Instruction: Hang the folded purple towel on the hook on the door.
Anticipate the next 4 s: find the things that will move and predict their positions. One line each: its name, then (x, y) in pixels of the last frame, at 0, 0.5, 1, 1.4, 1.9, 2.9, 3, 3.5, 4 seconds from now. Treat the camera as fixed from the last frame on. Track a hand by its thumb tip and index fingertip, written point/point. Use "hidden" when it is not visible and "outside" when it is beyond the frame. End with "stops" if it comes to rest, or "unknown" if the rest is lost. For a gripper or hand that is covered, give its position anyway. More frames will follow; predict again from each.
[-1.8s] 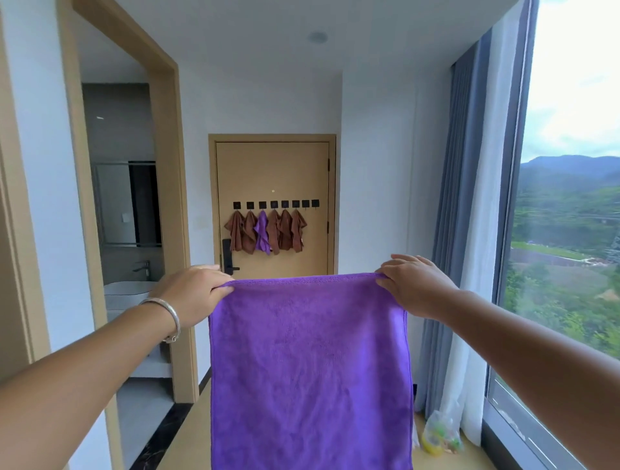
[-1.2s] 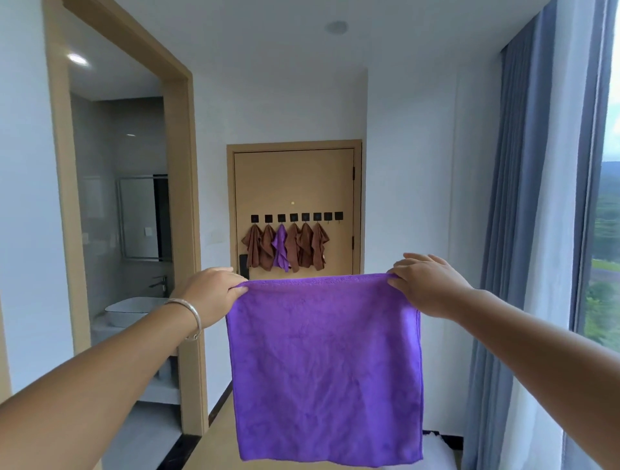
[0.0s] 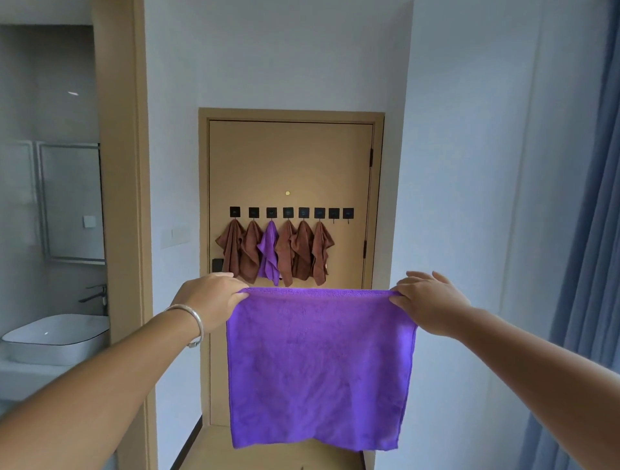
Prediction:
purple towel: (319, 366) (314, 307) (318, 278) (321, 263) (325, 245) (329, 248) (329, 248) (336, 250) (334, 251)
left hand: (245, 286)/(251, 288) (264, 250)/(264, 257) (282, 242)/(281, 250) (295, 229)/(294, 233) (303, 224)/(313, 224) (322, 223)/(325, 225) (325, 226)/(327, 227) (328, 239)/(328, 238) (336, 223)/(335, 222)
right hand: (391, 291)/(390, 295) (361, 254)/(363, 259) (352, 243)/(355, 247) (353, 231)/(356, 235) (354, 226)/(348, 226) (344, 225)/(342, 227) (342, 229)/(340, 231) (340, 236)/(339, 235) (353, 232)/(350, 230)

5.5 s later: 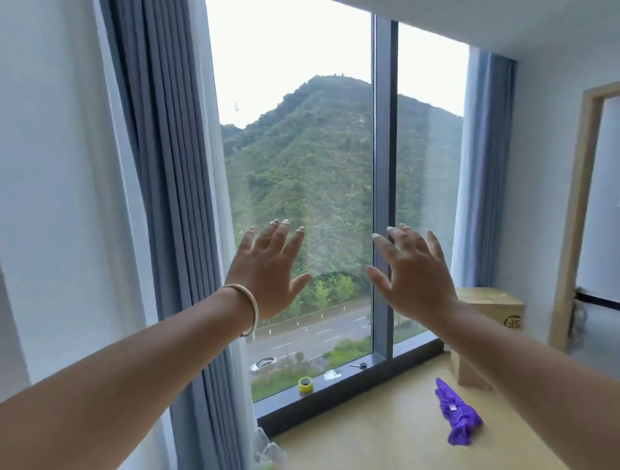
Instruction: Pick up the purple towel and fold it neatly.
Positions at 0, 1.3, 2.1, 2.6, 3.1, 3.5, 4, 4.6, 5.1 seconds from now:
left hand: (312, 271)/(301, 222) outside outside outside outside (605, 230)/(596, 217) (493, 258)/(480, 249) (486, 350)/(471, 347) (473, 419)/(460, 419)
right hand: (368, 266)/(375, 234) outside outside outside outside outside (508, 256)/(500, 251) (491, 333)/(481, 330) (482, 399)/(472, 396)

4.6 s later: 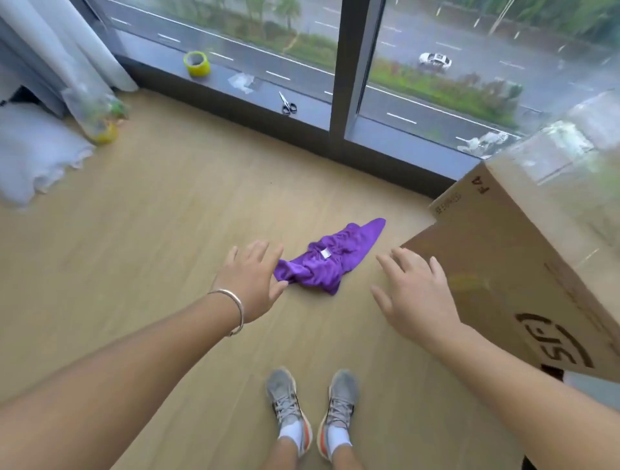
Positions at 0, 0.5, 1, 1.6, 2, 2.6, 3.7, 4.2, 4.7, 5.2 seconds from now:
purple towel: (329, 258) (329, 258) (325, 264) (297, 262) (152, 253) outside (276, 410) (274, 389) (272, 387) (258, 378)
left hand: (285, 281)/(280, 245) (283, 283)/(278, 266) (284, 267)/(280, 260) (236, 274)/(234, 278) (42, 275)/(46, 281) outside outside (211, 417)/(211, 412) (208, 408)/(197, 403) (257, 398)/(238, 389)
right hand: (371, 289)/(376, 257) (325, 290)/(329, 274) (320, 245)/(320, 240) (323, 240)/(327, 242) (190, 186)/(193, 197) (67, 305)/(75, 303) (319, 372)/(322, 374) (252, 326)/(260, 324) (247, 322)/(239, 315) (263, 366)/(248, 357)

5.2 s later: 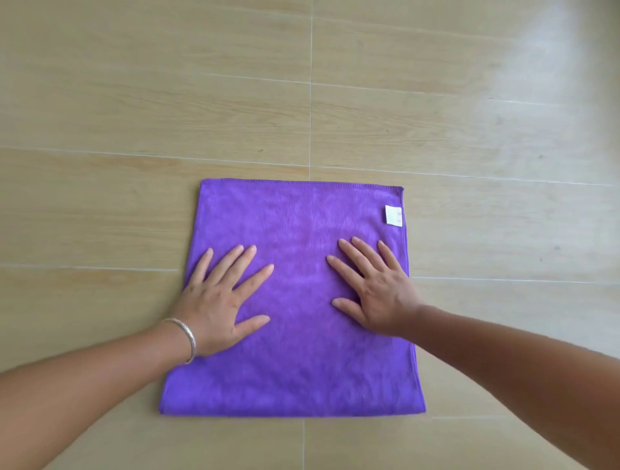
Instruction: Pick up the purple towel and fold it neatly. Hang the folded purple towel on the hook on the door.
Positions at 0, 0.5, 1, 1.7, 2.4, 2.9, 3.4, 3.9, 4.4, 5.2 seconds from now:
purple towel: (297, 298) (291, 237) (291, 247) (251, 268) hidden hidden hidden hidden hidden hidden
left hand: (265, 315)/(266, 265) (242, 304)/(246, 264) (217, 365)/(228, 324) (56, 349)/(97, 285) unknown
right hand: (334, 297)/(333, 257) (333, 310)/(326, 274) (347, 358)/(338, 317) (426, 314)/(400, 276) unknown

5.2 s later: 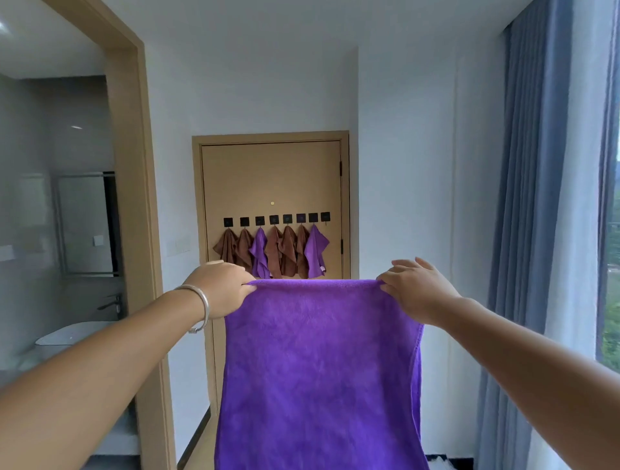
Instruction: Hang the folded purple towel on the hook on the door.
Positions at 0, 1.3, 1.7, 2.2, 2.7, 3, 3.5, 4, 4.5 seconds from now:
purple towel: (321, 380) (309, 268) (313, 264) (319, 251) (322, 247) (326, 245) (323, 247) (331, 250) (327, 254)
left hand: (256, 278)/(247, 295) (286, 235)/(284, 242) (291, 233)/(291, 238) (299, 229)/(304, 228) (308, 227)/(317, 223) (311, 224)/(319, 220) (316, 226)/(319, 227) (324, 238)/(323, 239) (317, 246)/(322, 241)
right hand: (383, 286)/(375, 281) (337, 236)/(338, 238) (335, 234)/(336, 234) (340, 227)/(337, 228) (333, 226)/(332, 224) (333, 221)/(335, 222) (334, 228)/(333, 225) (330, 234)/(331, 234) (330, 244)/(331, 237)

